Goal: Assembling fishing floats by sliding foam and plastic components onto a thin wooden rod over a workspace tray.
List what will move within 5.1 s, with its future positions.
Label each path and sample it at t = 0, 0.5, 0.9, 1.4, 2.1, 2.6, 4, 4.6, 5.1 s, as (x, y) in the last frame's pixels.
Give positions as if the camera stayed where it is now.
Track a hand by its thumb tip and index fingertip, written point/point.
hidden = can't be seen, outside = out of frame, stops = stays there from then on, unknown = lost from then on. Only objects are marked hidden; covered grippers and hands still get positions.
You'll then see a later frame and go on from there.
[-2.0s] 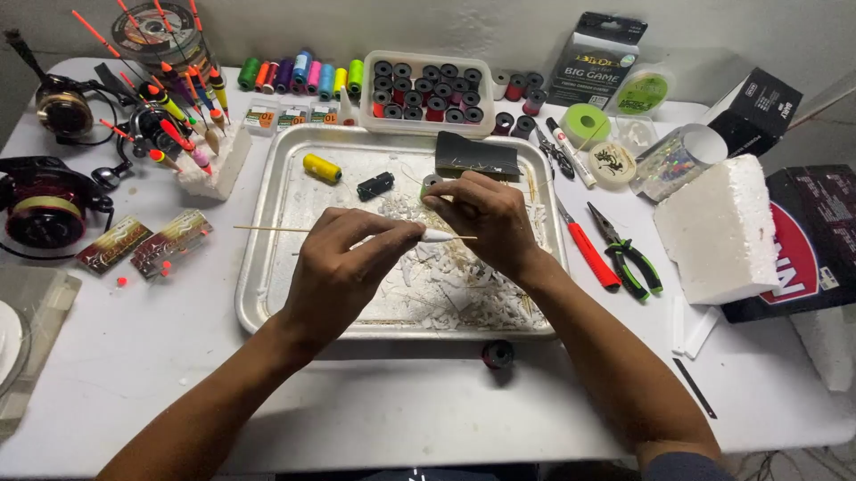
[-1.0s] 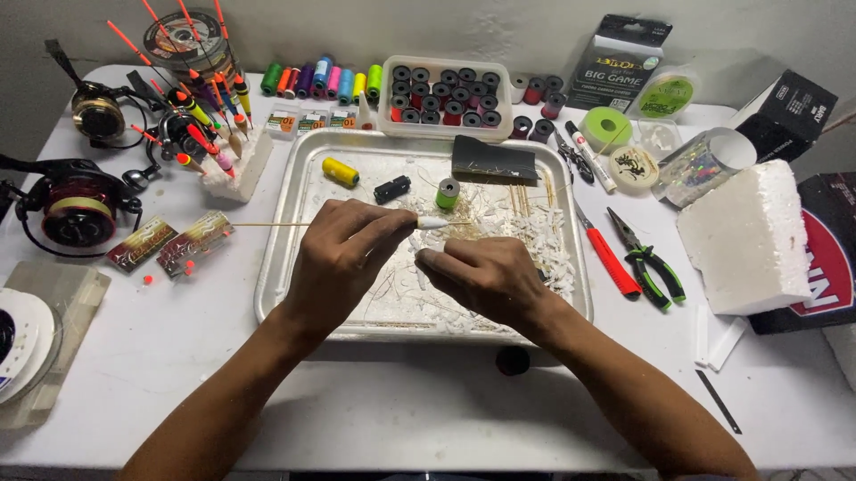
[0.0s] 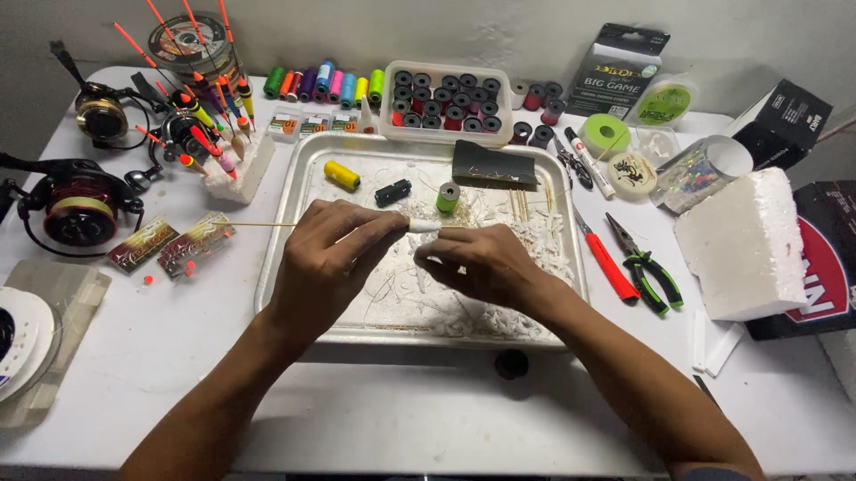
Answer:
white foam float on a thin wooden rod: (403, 226) (406, 231) (394, 221) (403, 232) (397, 226) (396, 228) (381, 215) (383, 224) (377, 215)
yellow thread spool: (342, 175) (364, 188) (362, 187) (370, 192) (359, 196) (327, 196) stops
left hand: (396, 227)/(410, 223) (398, 231)/(411, 225) (384, 224)/(400, 213) (394, 232)/(411, 224) (387, 227)/(403, 217) (388, 230)/(404, 224) (374, 216)/(390, 211) (374, 224)/(391, 218) (370, 215)/(385, 210)
right hand: (425, 262)/(420, 262) (435, 183)/(431, 186) (416, 244)/(409, 243) (429, 190)/(424, 188) (424, 236)/(417, 234) (413, 207)/(406, 204) (404, 261)/(399, 262) (406, 188)/(399, 188) (403, 262)/(398, 266)

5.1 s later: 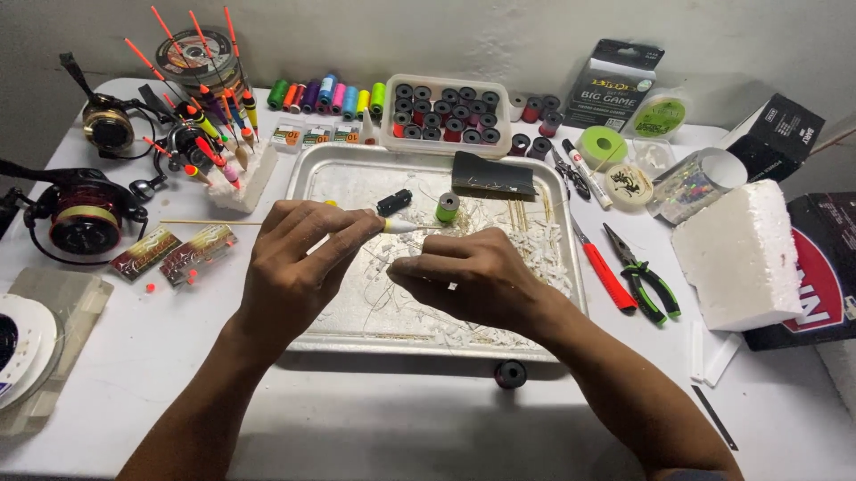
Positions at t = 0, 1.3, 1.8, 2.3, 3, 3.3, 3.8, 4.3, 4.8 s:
yellow thread spool: (330, 203) (330, 203) (330, 203) (330, 203) (330, 203) (330, 203) (344, 205) (357, 206) (371, 208)
right hand: (402, 272)/(397, 276) (409, 253)/(407, 255) (407, 195)/(401, 191) (406, 251)/(403, 251) (399, 225)/(390, 220) (400, 246)/(398, 249) (406, 249)/(401, 254) (411, 257)/(404, 260) (399, 215)/(411, 215)

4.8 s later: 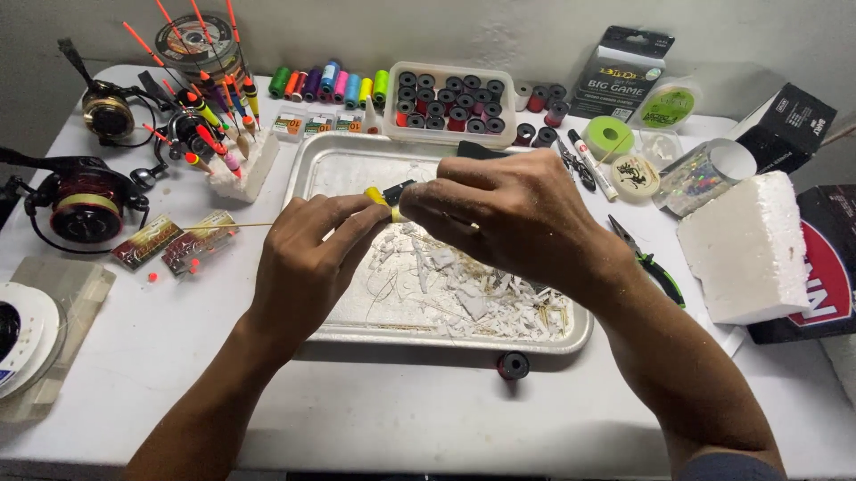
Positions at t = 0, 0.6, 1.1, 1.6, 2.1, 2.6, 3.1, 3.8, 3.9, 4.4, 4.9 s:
white foam float on a thin wooden rod: (385, 215) (397, 232) (398, 236) (377, 208) (372, 197) (391, 221) (386, 218) (382, 209) (386, 211) (400, 229) (392, 227)
yellow thread spool: (376, 196) (382, 203) (378, 200) (378, 200) (406, 221) (396, 206) (394, 217) stops
left hand: (382, 224)/(383, 207) (393, 242)/(398, 224) (394, 246)/(397, 228) (369, 211)/(370, 200) (367, 200)/(368, 188) (388, 230)/(389, 213) (379, 225)/(383, 212) (375, 214)/(379, 201) (379, 217)/(383, 203) (397, 236)/(399, 222) (390, 235)/(390, 220)
right hand: (404, 204)/(416, 204) (401, 110)/(410, 106) (412, 137)/(416, 134) (402, 300)/(404, 299) (443, 319)/(450, 311) (414, 73)/(426, 78) (398, 173)/(400, 171) (412, 316)/(417, 318) (420, 313)/(426, 311) (433, 154)/(439, 163) (409, 177)/(411, 175)

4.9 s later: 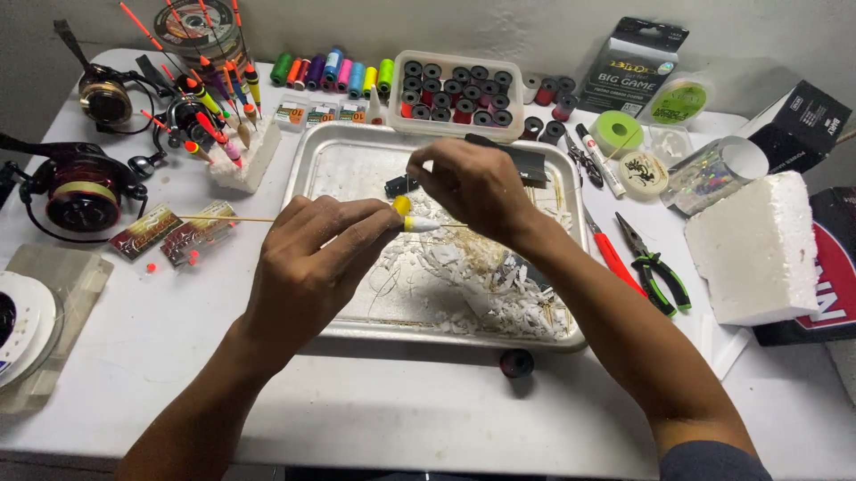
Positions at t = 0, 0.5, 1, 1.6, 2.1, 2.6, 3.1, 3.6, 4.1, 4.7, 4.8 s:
white foam float on a thin wooden rod: (397, 223) (393, 214) (401, 225) (400, 229) (391, 215) (406, 226) (432, 223) (448, 217) (446, 217) (448, 213) (445, 207)
left hand: (395, 232)/(395, 216) (387, 219)/(392, 209) (398, 234)/(401, 218) (394, 235)/(397, 223) (381, 221)/(389, 211) (402, 233)/(405, 219) (429, 233)/(436, 210) (447, 222)/(450, 211) (449, 221)/(446, 210) (450, 218)/(450, 210) (447, 212)/(448, 203)
right hand: (414, 171)/(416, 169) (410, 299)/(415, 297) (439, 216)/(443, 217) (418, 150)/(428, 150) (403, 269)/(406, 263) (439, 260)/(443, 259) (465, 190)/(469, 195) (471, 170)/(477, 173) (465, 199)/(466, 199) (458, 179)/(466, 175) (452, 191)/(459, 185)

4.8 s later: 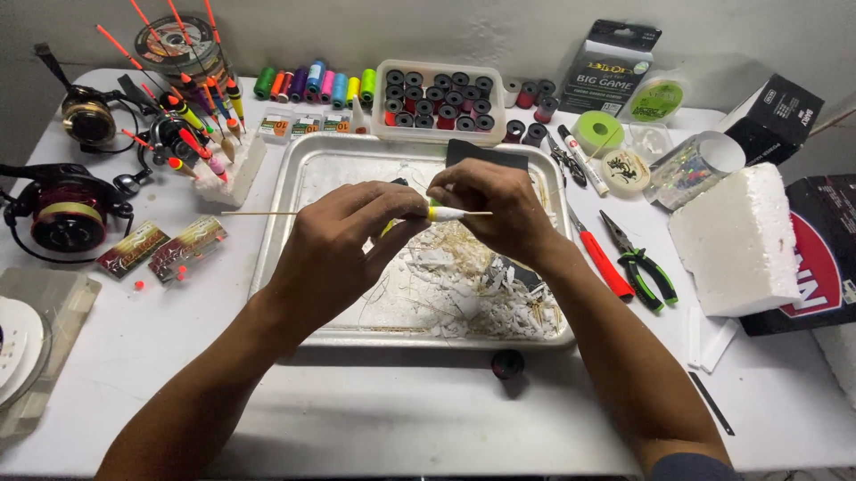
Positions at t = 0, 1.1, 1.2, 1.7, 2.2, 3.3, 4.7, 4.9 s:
white foam float on a thin wooden rod: (421, 214) (438, 239) (438, 239) (401, 193) (422, 221) (412, 194) (422, 207) (428, 210)
left hand: (423, 219)/(424, 210) (439, 242)/(451, 238) (442, 245)/(452, 238) (400, 195)/(410, 189) (422, 223)/(429, 221) (403, 192)/(420, 190) (411, 206)/(428, 204) (420, 209)/(434, 209)
right hand: (432, 197)/(438, 191) (459, 179)/(455, 177) (452, 179)/(448, 178) (421, 248)/(417, 250) (458, 196)/(450, 190) (423, 244)/(422, 246) (430, 248)/(429, 249) (444, 268)/(439, 268)

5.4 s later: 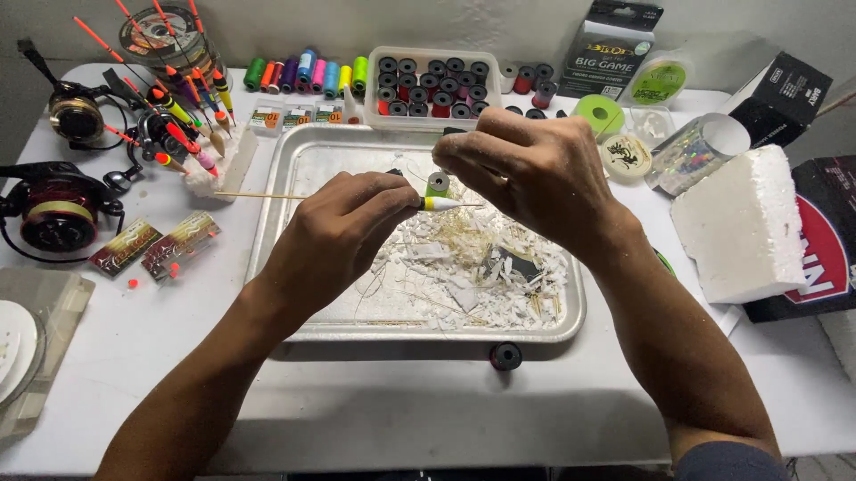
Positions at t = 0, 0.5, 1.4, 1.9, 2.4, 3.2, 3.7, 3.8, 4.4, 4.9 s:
white foam float on a thin wooden rod: (417, 203) (415, 201) (399, 194) (390, 194) (384, 181) (388, 183) (381, 174) (382, 173) (386, 178) (392, 185)
left hand: (404, 201)/(425, 197) (410, 208)/(410, 194) (392, 196)/(395, 189) (384, 192)/(386, 190) (379, 180)/(378, 180) (396, 199)/(389, 187) (382, 180)/(381, 164) (382, 179)/(378, 166) (387, 186)/(386, 175) (391, 185)/(391, 181)
right hand: (445, 150)/(445, 154) (428, 155)/(433, 152) (440, 154)/(445, 155) (410, 150)/(412, 145) (408, 235)/(416, 234) (411, 140)/(414, 139) (403, 195)/(410, 190) (403, 218)/(400, 205) (420, 163)/(420, 164) (415, 124)/(418, 123)

